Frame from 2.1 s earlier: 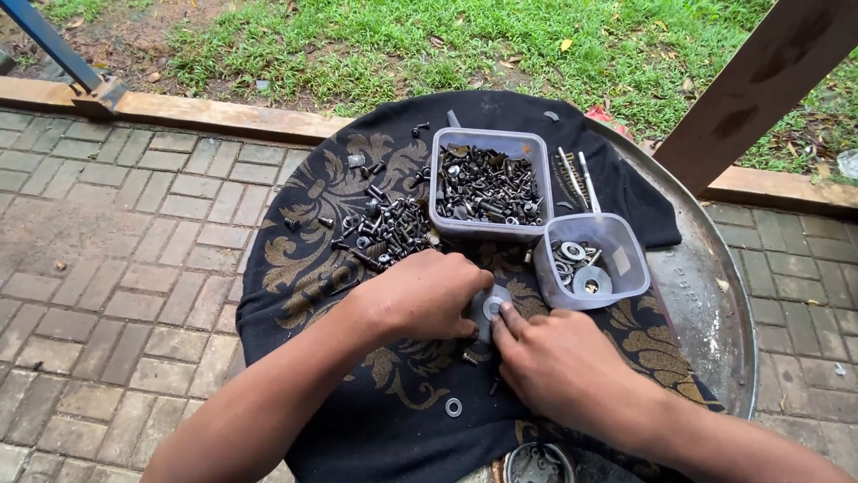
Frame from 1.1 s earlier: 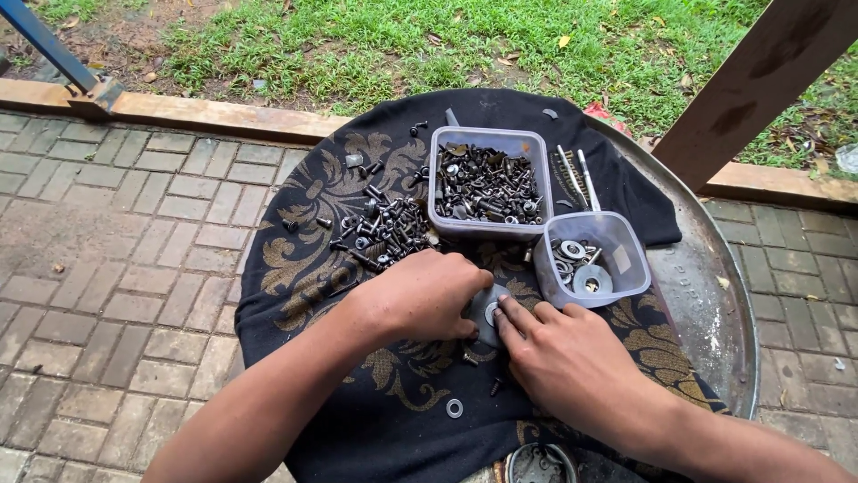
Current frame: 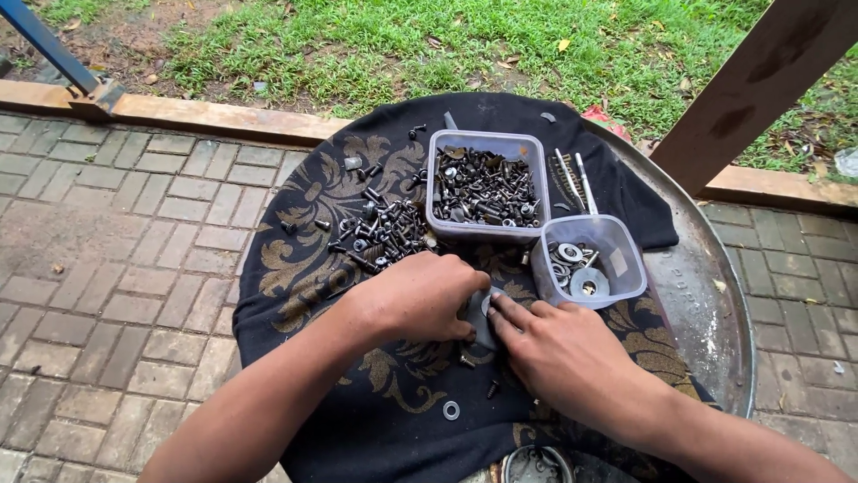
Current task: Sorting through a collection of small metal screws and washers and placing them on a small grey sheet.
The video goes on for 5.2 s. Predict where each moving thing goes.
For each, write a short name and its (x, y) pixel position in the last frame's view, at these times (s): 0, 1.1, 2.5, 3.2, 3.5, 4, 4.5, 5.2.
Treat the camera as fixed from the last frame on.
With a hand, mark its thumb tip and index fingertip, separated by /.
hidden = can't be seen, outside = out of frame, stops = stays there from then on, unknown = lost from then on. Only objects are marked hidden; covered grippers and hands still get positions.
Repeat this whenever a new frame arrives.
flat silver washer: (491, 306) (486, 314) (488, 323) (493, 309) (492, 313) (490, 305) (490, 311) (488, 318)
right hand: (508, 356)/(490, 310) (507, 361)/(494, 324) (515, 380)/(491, 329) (513, 363)/(492, 311) (511, 370)/(490, 315) (512, 360)/(491, 310) (512, 368)/(488, 312) (507, 370)/(488, 319)

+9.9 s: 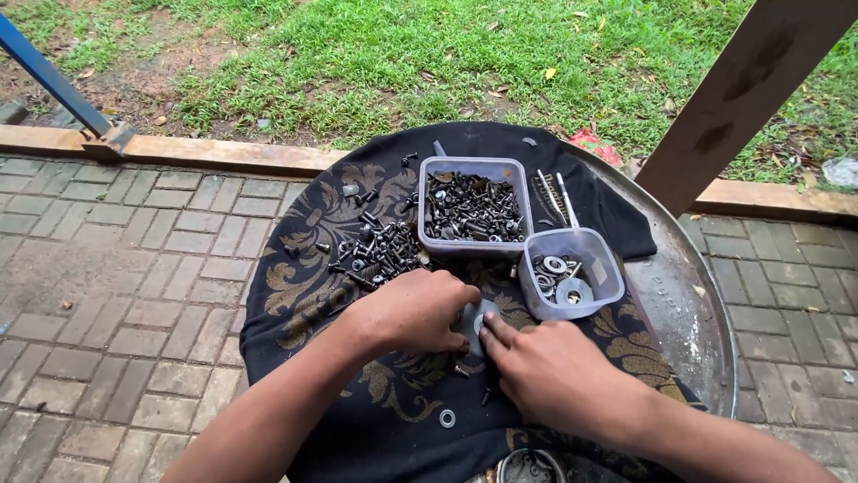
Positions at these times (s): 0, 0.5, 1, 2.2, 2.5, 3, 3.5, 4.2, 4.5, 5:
right hand: (501, 373)/(481, 324) (500, 370)/(482, 324) (507, 369)/(484, 323) (498, 367)/(478, 315) (502, 365)/(479, 317) (497, 368)/(475, 317) (494, 378)/(474, 325) (502, 377)/(475, 327) (497, 390)/(473, 341) (502, 371)/(482, 323)

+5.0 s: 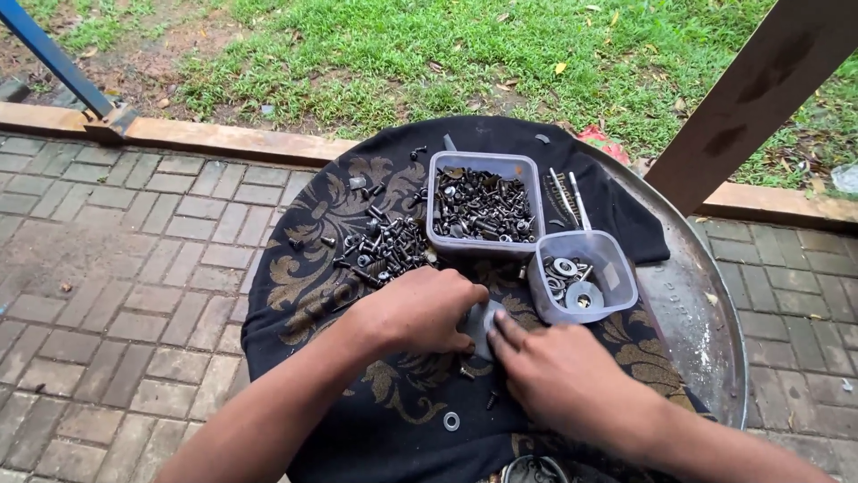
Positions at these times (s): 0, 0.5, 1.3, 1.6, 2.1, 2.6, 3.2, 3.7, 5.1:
small grey sheet: (480, 327) (478, 331) (479, 324) (483, 323) (483, 321) (479, 336) (381, 255) (379, 258) (334, 217)
flat silver washer: (492, 321) (489, 316) (487, 327) (486, 331) (491, 346) (493, 354) (497, 321) (498, 320) (496, 310)
left hand: (467, 344)/(470, 314) (464, 342)/(471, 313) (465, 343)/(469, 314) (467, 344)/(465, 316) (469, 347)/(463, 308) (479, 310)/(467, 299) (363, 221)/(352, 227) (379, 209)/(363, 192) (463, 220)/(446, 217)
right hand: (509, 373)/(489, 323) (513, 369)/(489, 321) (518, 386)/(483, 329) (520, 387)/(487, 339) (517, 374)/(494, 357) (510, 378)/(513, 372) (513, 320)/(503, 336) (514, 316)/(502, 331) (493, 318)/(494, 311)

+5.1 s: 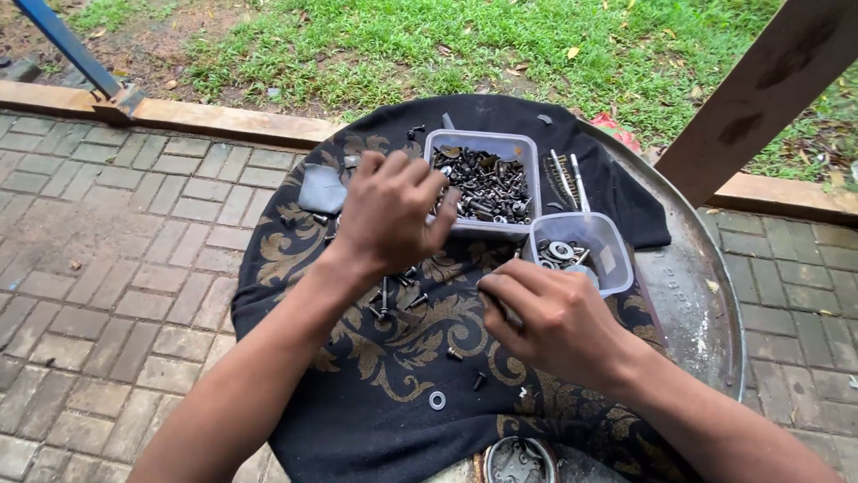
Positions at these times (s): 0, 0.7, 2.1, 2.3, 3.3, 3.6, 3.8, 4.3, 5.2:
flat silver washer: (483, 288) (493, 256) stops
left hand: (453, 197)/(438, 194) (490, 265)/(475, 263) (489, 260)/(487, 255) stops
right hand: (479, 296)/(481, 289) (509, 260)/(498, 255) (504, 264)/(499, 274) (502, 262)/(499, 266) (507, 256)/(500, 258) (507, 257)/(499, 257) stops

